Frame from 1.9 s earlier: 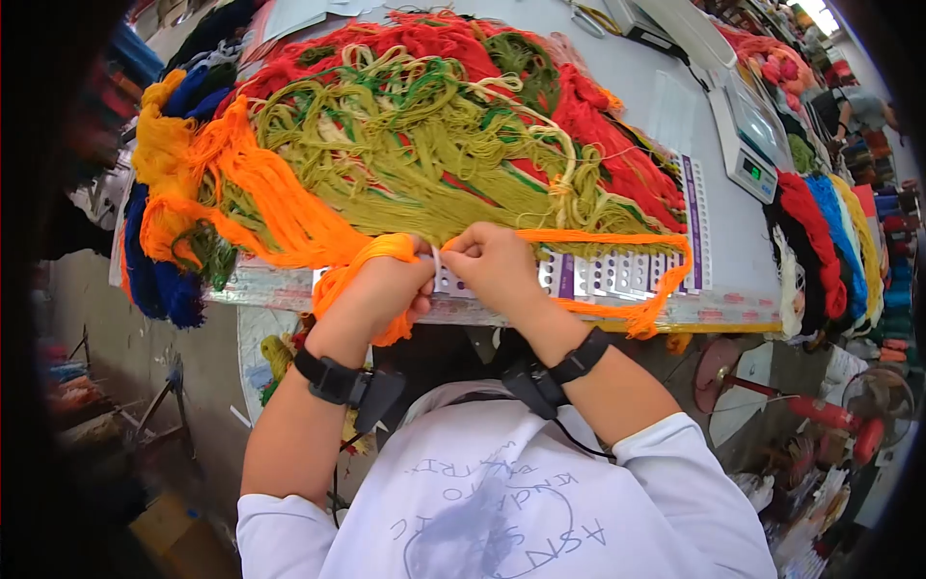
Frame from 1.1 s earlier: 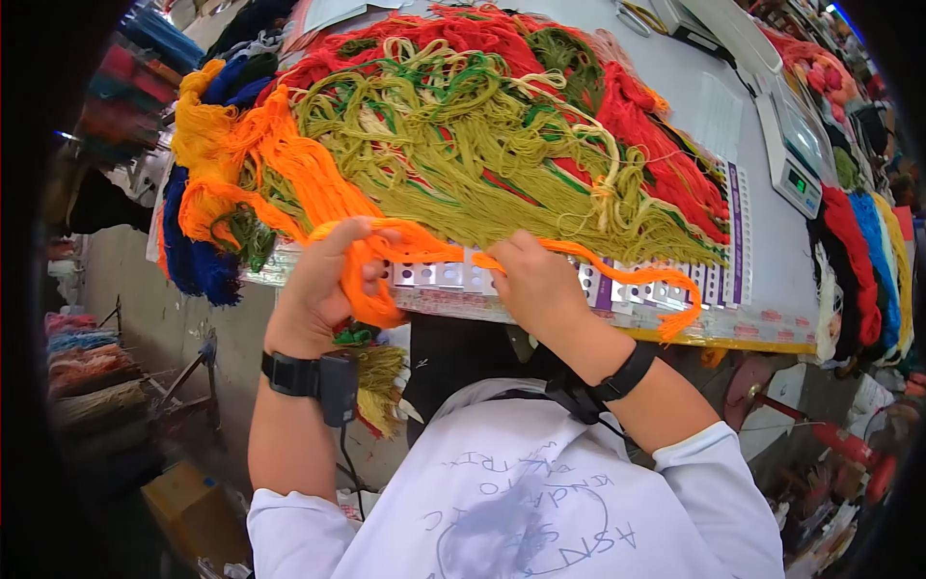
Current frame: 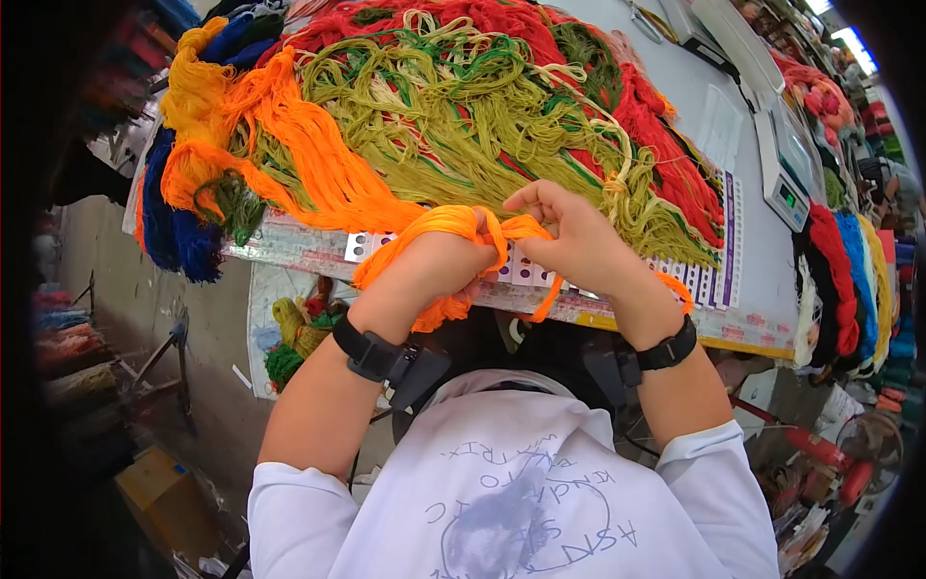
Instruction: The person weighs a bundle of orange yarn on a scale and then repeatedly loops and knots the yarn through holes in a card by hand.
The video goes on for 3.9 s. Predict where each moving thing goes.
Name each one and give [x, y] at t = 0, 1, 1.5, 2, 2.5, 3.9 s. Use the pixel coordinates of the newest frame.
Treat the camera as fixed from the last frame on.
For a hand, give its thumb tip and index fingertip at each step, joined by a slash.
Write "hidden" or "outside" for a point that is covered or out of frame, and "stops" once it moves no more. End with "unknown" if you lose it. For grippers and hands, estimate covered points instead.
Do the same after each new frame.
orange yarn bundle: [427, 232] [402, 261] [313, 299] [289, 286] [245, 185] [453, 304]
orange yarn strand: [518, 229] [483, 237] [401, 239] [362, 231] [372, 167] hidden
left hand: [497, 253]/[498, 253] [446, 220]/[434, 236] [257, 251]/[271, 253] [211, 215]/[218, 222] [224, 70]/[259, 59] [331, 237]/[476, 183]
right hand: [523, 246]/[512, 213] [486, 250]/[498, 236] [506, 230]/[509, 223] [490, 238]/[497, 226] [519, 230]/[503, 215] [494, 295]/[499, 273]

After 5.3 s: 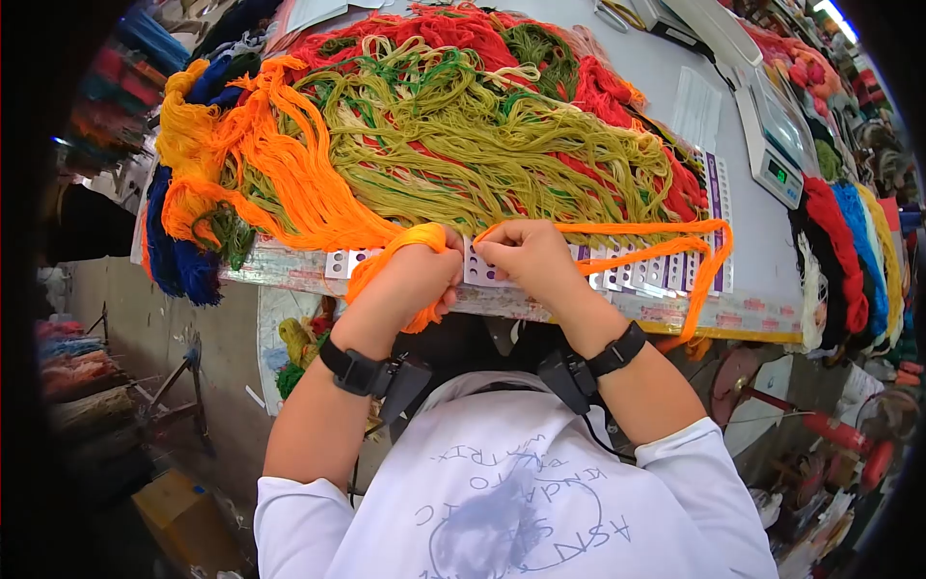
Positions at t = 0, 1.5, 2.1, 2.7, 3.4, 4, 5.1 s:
orange yarn bundle: [405, 249] [429, 250] [311, 301] [272, 286] [361, 267] [377, 283] [416, 262]
orange yarn strand: [644, 229] [511, 242] [396, 246] [362, 231] hidden hidden hidden
left hand: [466, 257]/[467, 255] [477, 259]/[491, 251] [279, 239]/[285, 257] [217, 201]/[223, 211] [235, 180]/[382, 129] [241, 246]/[384, 152] [480, 267]/[485, 263]
right hand: [482, 248]/[483, 252] [497, 250]/[490, 215] [492, 251]/[498, 243] [481, 257]/[486, 240] [470, 252]/[471, 220] [433, 281]/[444, 272] [508, 245]/[510, 251]

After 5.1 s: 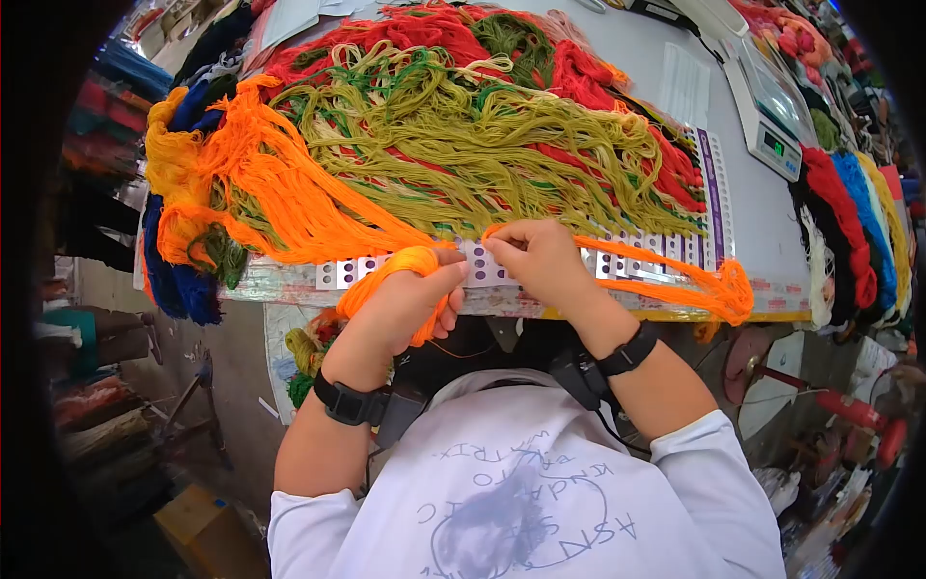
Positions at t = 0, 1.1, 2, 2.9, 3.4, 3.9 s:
orange yarn bundle: [398, 269] [368, 284] [418, 248] [287, 309] [271, 229] [393, 292]
orange yarn strand: [651, 263] [587, 249] [592, 271] [374, 250] [375, 195] hidden
left hand: [462, 269]/[469, 264] [384, 219]/[386, 226] [474, 256]/[472, 257] [222, 239]/[234, 242] [213, 107]/[251, 89] [233, 229]/[414, 152]
right hand: [491, 244]/[494, 249] [509, 264]/[504, 244] [488, 261]/[485, 244] [493, 258]/[497, 237] [491, 259]/[496, 235] [451, 264]/[458, 243]

